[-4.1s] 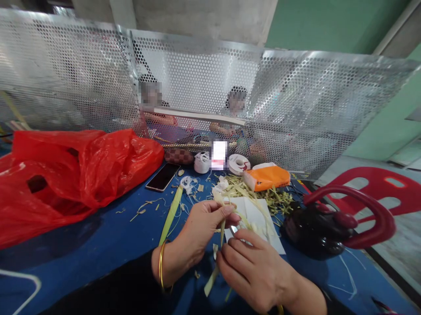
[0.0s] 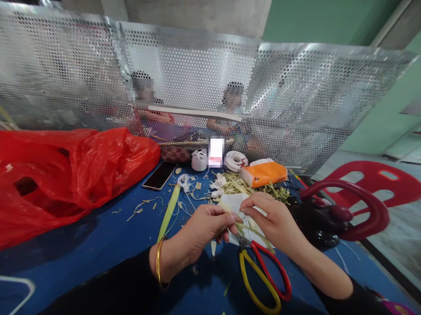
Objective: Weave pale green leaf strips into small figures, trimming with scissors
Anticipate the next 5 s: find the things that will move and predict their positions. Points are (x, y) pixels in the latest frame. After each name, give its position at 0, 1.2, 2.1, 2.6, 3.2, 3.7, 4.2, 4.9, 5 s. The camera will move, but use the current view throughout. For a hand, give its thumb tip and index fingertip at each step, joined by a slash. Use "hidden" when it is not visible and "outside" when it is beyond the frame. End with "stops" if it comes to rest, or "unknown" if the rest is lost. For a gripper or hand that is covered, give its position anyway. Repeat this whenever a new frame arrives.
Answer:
pale green woven leaf strip figure: (230, 213) (216, 271) (215, 279) (215, 280) (219, 293) (228, 304) (225, 302) (212, 268) (211, 269)
left hand: (241, 214)/(238, 228) (229, 284)/(229, 282) (226, 284)/(225, 299) (219, 270)/(227, 299) (232, 301)/(232, 311) outside outside (221, 278)/(223, 269) (220, 282)/(221, 264)
right hand: (242, 206)/(242, 215) (216, 306)/(204, 299) (242, 305)/(236, 314) (244, 298)/(238, 309) (242, 293)/(233, 296) (232, 299)/(230, 314) (240, 287)/(229, 294) outside outside/(217, 311)

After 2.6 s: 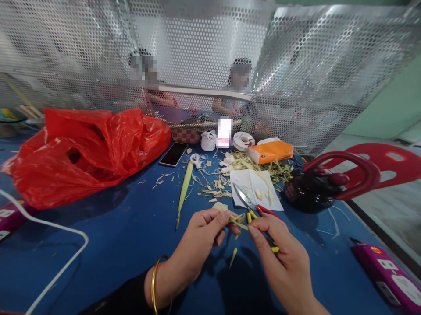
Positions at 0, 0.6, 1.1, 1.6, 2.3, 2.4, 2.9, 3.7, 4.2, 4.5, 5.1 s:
pale green woven leaf strip figure: (231, 219) (234, 227) (241, 232) (239, 231) (229, 210) (229, 210) (230, 216) (228, 213) (225, 213) (223, 210) (239, 230)
left hand: (235, 210)/(240, 229) (244, 229)/(244, 236) (250, 244)/(249, 264) (250, 236)/(247, 257) (237, 214)/(237, 212) (237, 215)/(235, 208) (238, 220)/(235, 214) (231, 209)/(232, 214) (231, 212)/(231, 210) (229, 208)/(227, 206) (256, 256)/(256, 263)
right hand: (253, 229)/(248, 235) (251, 227)/(244, 229) (244, 229)/(243, 237) (250, 222)/(242, 227) (255, 240)/(249, 233) (238, 242)/(234, 234) (233, 236)/(233, 250) (252, 226)/(250, 216) (245, 227)/(243, 236) (249, 227)/(246, 235) (237, 233)/(234, 235)

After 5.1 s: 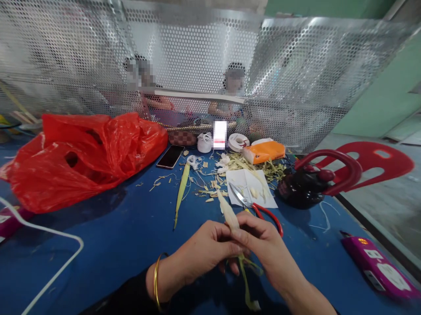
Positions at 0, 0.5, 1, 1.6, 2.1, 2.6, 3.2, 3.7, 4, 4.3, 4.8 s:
pale green woven leaf strip figure: (234, 226) (240, 230) (221, 218) (217, 213) (225, 221) (227, 222) (229, 222) (230, 221) (229, 223) (224, 216) (222, 215)
left hand: (249, 249)/(250, 256) (238, 229)/(240, 247) (227, 210)/(230, 208) (223, 205)/(224, 203) (230, 211)/(235, 216) (233, 214)/(237, 219) (235, 215)/(235, 224) (240, 220)/(235, 232) (244, 229)/(239, 232) (232, 216)/(230, 224) (231, 217)/(226, 220)
right hand: (232, 228)/(229, 231) (240, 237)/(239, 234) (225, 248)/(214, 246) (228, 244)/(214, 238) (244, 225)/(238, 227) (242, 225)/(237, 225) (241, 224)/(238, 231) (241, 223)/(238, 228) (243, 222)/(241, 224) (253, 217)/(257, 207) (237, 231)/(233, 233)

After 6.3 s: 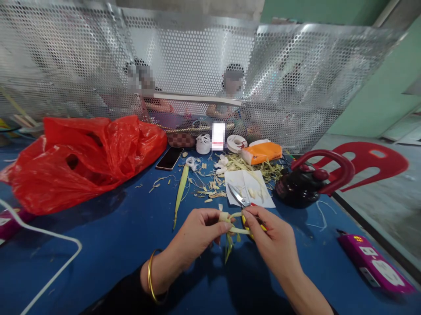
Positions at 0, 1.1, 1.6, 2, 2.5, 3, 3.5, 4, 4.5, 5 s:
left hand: (235, 224)/(234, 229) (224, 213)/(222, 215) (229, 217)/(226, 215) (234, 220)/(225, 220) (233, 221)/(226, 221) (237, 224)/(227, 223) (236, 231)/(229, 228) (237, 222)/(227, 221) stops
right hand: (246, 214)/(242, 218) (235, 234)/(227, 228) (242, 220)/(239, 223) (243, 229)/(241, 217) (246, 225)/(235, 225) (247, 223)/(244, 227) (230, 245)/(228, 253) (242, 222)/(240, 229) (244, 221)/(239, 217) (246, 218)/(240, 222)

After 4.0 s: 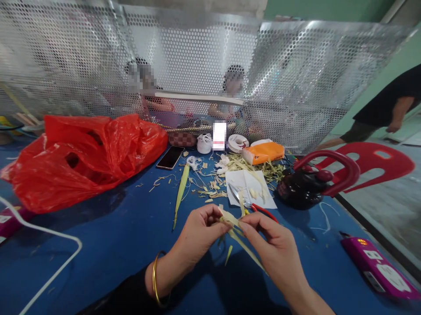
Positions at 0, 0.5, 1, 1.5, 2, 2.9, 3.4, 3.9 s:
pale green woven leaf strip figure: (230, 220) (229, 219) (229, 220) (230, 219) (231, 221) (234, 226) (241, 243) (244, 248)
left hand: (237, 223)/(227, 222) (234, 218)/(226, 219) (235, 221)/(226, 220) (235, 219)/(226, 218) (235, 221)/(228, 220) (239, 233)/(241, 238) (240, 248)/(242, 257) (246, 260)/(251, 264)
right hand: (242, 224)/(240, 230) (245, 222)/(239, 218) (247, 220)/(241, 223) (247, 224)/(247, 237) (243, 228)/(241, 238) (238, 227)/(233, 226) (242, 220)/(244, 231) (258, 214)/(256, 220)

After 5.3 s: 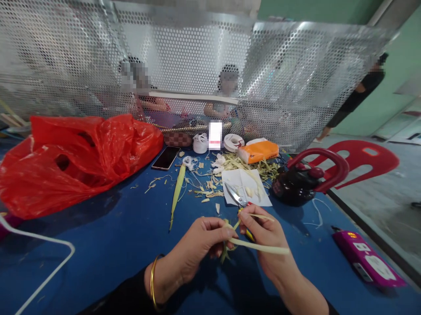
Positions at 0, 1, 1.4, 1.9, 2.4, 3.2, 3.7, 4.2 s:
pale green woven leaf strip figure: (232, 233) (216, 159) (221, 164) (218, 164) (217, 163) (217, 166) stops
left hand: (237, 232)/(235, 241) (215, 158)/(218, 157) (226, 168)/(222, 157) (223, 165)/(221, 162) (221, 161)/(218, 157) (225, 166)/(224, 167) (221, 163)/(223, 164) (229, 166)/(228, 178)
right hand: (240, 212)/(241, 221) (231, 162)/(233, 172) (220, 175)/(223, 179) (220, 175)/(221, 180) (221, 177)/(223, 183) (227, 164)/(227, 172) (235, 160)/(234, 171) (226, 164)/(224, 169)

